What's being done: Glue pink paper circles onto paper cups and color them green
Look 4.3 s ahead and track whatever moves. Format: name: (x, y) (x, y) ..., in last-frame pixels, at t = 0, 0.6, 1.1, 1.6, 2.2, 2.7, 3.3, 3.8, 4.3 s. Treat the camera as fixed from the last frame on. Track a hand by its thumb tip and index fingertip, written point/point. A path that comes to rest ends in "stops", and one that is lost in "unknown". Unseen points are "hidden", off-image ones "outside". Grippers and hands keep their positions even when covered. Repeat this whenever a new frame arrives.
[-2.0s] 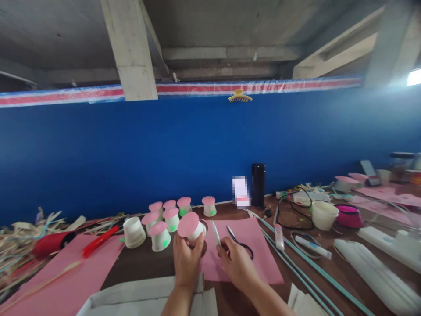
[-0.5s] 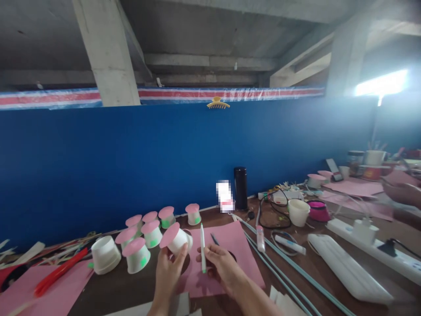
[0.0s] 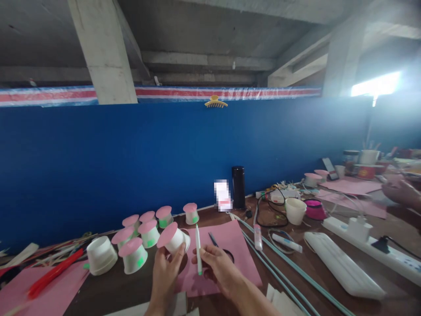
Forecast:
white paper cup with pink circle: (173, 238) (174, 238) (175, 239) (175, 239) (175, 239) (176, 238) (177, 237) (183, 239) (190, 241)
white marker with green end: (199, 250) (199, 250) (226, 230) (253, 227) (210, 244) (204, 248) (214, 235) (216, 241) (212, 247)
right hand: (199, 248)/(195, 254) (200, 248)/(197, 253) (223, 228)/(224, 235) (249, 221)/(248, 225) (207, 241)/(208, 243) (201, 246)/(203, 235) (215, 237)/(212, 227) (207, 238)/(211, 237) (204, 247)/(208, 243)

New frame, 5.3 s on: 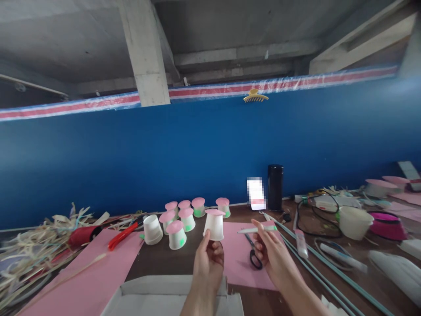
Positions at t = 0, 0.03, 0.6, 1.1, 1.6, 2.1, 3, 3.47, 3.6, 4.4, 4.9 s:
white paper cup with pink circle: (214, 225) (215, 225) (218, 227) (218, 227) (218, 227) (219, 226) (221, 225) (222, 226) stops
white marker with green end: (257, 230) (257, 229) (254, 242) (243, 255) (238, 259) (244, 249) (248, 242) (243, 243) (242, 242) (244, 239) (244, 239)
right hand: (257, 227)/(253, 221) (257, 227)/(253, 221) (247, 240)/(248, 235) (237, 256)/(229, 243) (234, 260)/(229, 249) (238, 250)/(233, 238) (241, 243)/(239, 234) (238, 245)/(235, 235) (238, 244)/(234, 234) (238, 241)/(236, 232) (239, 240)/(236, 230)

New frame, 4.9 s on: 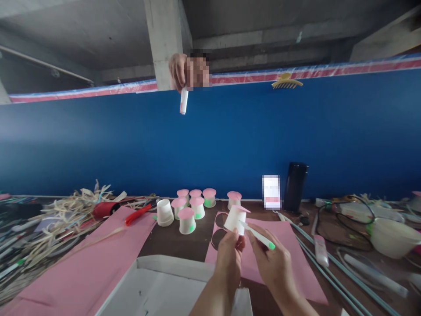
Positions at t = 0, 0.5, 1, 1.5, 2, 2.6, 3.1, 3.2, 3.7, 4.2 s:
white marker with green end: (257, 235) (258, 235) (258, 234) (257, 234) (258, 235) (256, 237) (253, 239) (253, 238) (266, 234) (267, 235)

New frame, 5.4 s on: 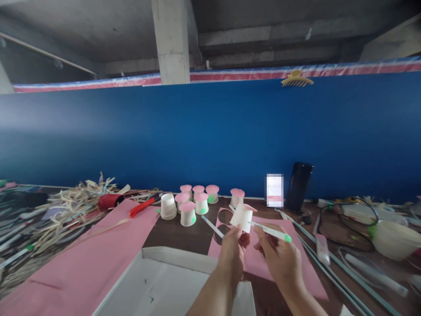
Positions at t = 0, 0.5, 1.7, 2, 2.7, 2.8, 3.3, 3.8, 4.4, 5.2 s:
white marker with green end: (271, 232) (273, 241) (271, 235) (271, 234) (269, 234) (269, 234) (266, 236) (262, 239) (260, 239) (278, 239)
right hand: (258, 229)/(259, 228) (260, 233)/(257, 224) (257, 228)/(256, 222) (257, 228)/(256, 222) (257, 229)/(254, 222) (257, 229)/(254, 223) (254, 229)/(252, 225) (252, 234)/(249, 229) (251, 235)/(248, 231) (265, 233)/(264, 224)

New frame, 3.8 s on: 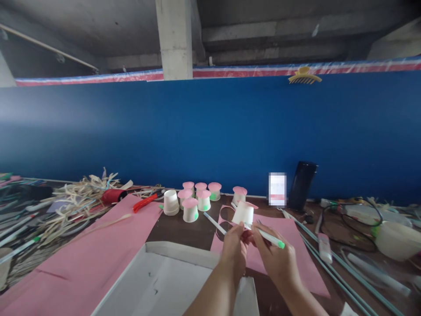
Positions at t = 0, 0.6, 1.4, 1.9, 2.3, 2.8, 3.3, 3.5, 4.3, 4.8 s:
white marker with green end: (265, 236) (264, 236) (282, 237) (282, 238) (279, 237) (279, 236) (275, 236) (272, 235) (268, 238) (266, 237)
right hand: (255, 231)/(252, 226) (254, 232)/(251, 228) (269, 231)/(268, 222) (268, 232)/(266, 221) (266, 231)/(264, 222) (265, 229)/(263, 221) (263, 229)/(259, 223) (261, 230)/(258, 224) (257, 234)/(254, 228) (257, 233)/(253, 229)

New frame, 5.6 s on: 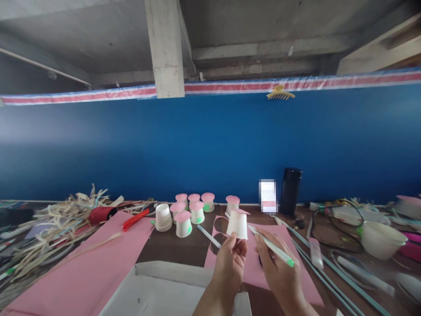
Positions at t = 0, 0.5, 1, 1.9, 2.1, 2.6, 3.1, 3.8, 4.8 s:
white paper cup with pink circle: (237, 224) (242, 226) (244, 230) stops

